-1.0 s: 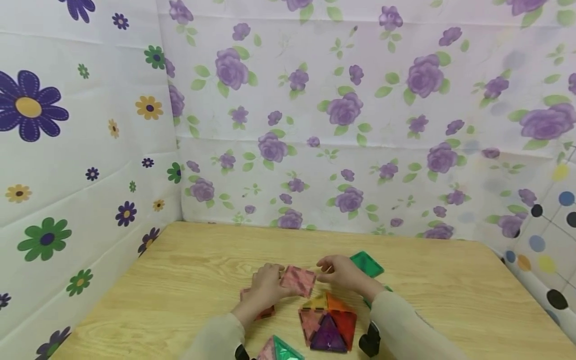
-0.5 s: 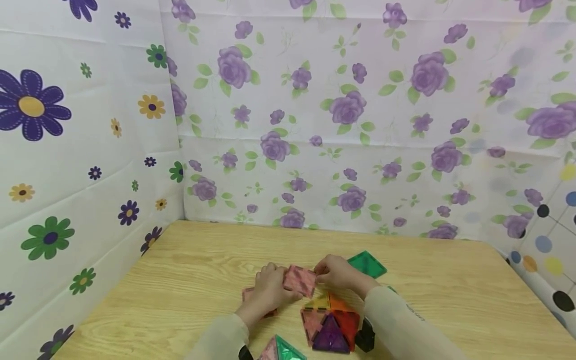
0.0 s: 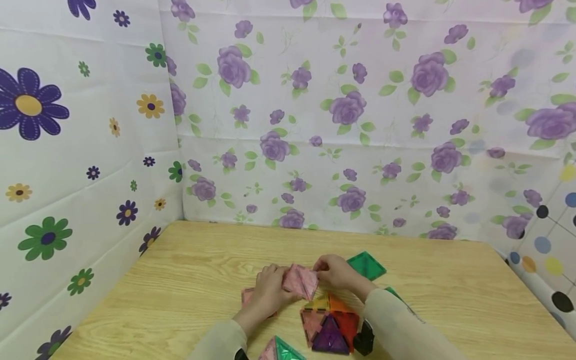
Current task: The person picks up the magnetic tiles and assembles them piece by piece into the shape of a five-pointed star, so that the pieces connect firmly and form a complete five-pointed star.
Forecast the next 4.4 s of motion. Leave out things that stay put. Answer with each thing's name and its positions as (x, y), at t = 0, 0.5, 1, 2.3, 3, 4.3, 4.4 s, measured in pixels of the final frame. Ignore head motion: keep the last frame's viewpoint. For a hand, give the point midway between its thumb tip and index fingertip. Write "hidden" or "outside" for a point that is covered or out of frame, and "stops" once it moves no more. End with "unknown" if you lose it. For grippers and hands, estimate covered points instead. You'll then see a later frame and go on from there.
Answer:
pink magnetic tile pair: (301, 282) (301, 277) (303, 274) (313, 290) (313, 291) (321, 291) (321, 291)
left hand: (293, 278) (284, 265) (285, 263) (298, 277) (297, 269) (345, 256) (348, 257)
right hand: (312, 270) (310, 265) (312, 260) (316, 275) (316, 276) (357, 251) (360, 253)

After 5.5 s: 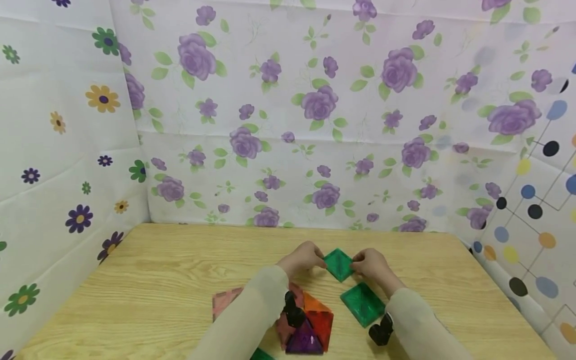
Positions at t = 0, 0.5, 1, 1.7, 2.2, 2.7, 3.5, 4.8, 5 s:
green magnetic tile pair: (338, 264) (337, 266) (334, 263) (328, 260) (323, 277) (321, 286) (318, 300) (319, 319) (319, 319)
left hand: (322, 261) (320, 258) (317, 253) (313, 245) (311, 258) (310, 267) (310, 278) (346, 281) (351, 289)
right hand: (348, 261) (345, 262) (344, 259) (341, 256) (336, 273) (332, 284) (326, 291) (354, 274) (360, 278)

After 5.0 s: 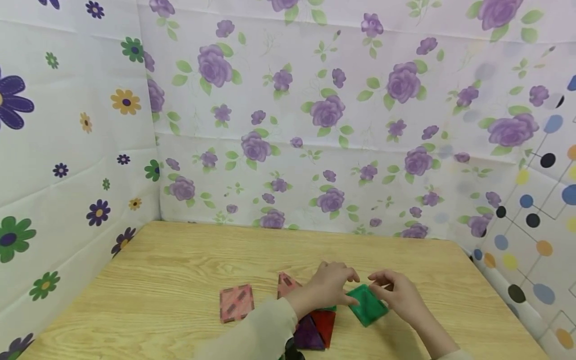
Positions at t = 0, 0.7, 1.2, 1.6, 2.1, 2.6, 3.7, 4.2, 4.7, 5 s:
green magnetic tile pair: (367, 305) (368, 303) (366, 303) (367, 301) (368, 288) (368, 281) (357, 304) (352, 319) (344, 327) (341, 327)
left hand: (354, 290) (351, 300) (350, 304) (350, 301) (353, 286) (351, 269) (335, 304) (331, 325) (327, 337) (325, 337)
right hand: (362, 279) (374, 297) (373, 302) (373, 299) (380, 286) (381, 276) (360, 286) (348, 296) (340, 304) (337, 303)

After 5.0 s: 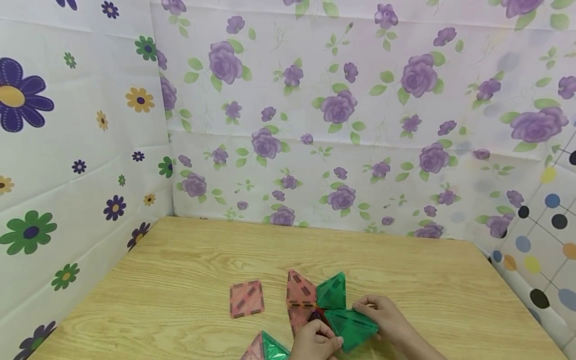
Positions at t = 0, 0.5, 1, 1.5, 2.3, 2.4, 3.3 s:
left hand: (334, 335) (333, 333) (332, 334) (332, 335) (330, 332) (330, 332) (293, 327)
right hand: (347, 302) (344, 302) (343, 303) (343, 305) (349, 297) (351, 294) (342, 287)

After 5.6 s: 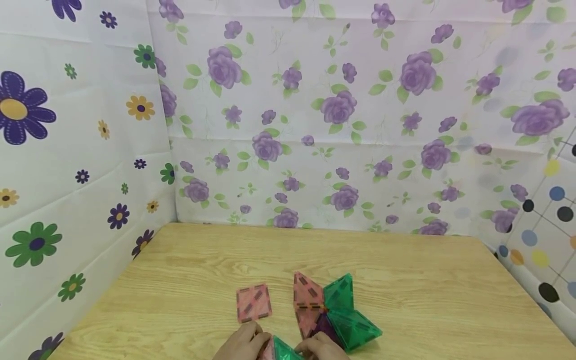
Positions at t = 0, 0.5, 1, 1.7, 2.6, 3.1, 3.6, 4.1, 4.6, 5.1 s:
pink and green magnetic tile pair: (278, 350) (280, 349) (281, 347) (298, 333) (320, 336) (325, 341) stops
left hand: (272, 338) (272, 336) (276, 343) (277, 320) (296, 327) (300, 333) (302, 337) (305, 340) (308, 339) (308, 333)

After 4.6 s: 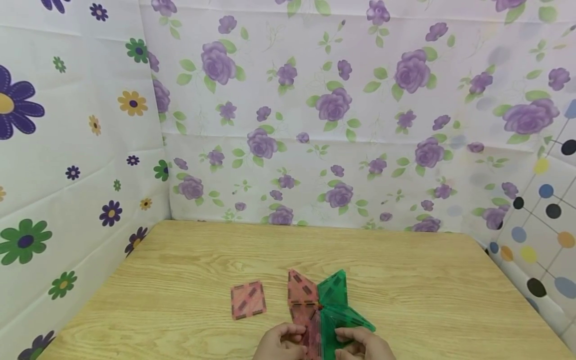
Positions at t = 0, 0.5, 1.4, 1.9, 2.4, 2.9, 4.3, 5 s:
pink magnetic tile pair: (248, 300) (248, 300) (248, 300) (248, 300) (248, 300) (246, 301) (252, 277) (266, 284)
left hand: (302, 334) (302, 329) (271, 288) (249, 286) (241, 295) (238, 298) (246, 281) (251, 276)
right hand: (329, 338) (328, 334) (306, 287) (278, 270) (263, 285) (261, 294) (265, 268) (272, 264)

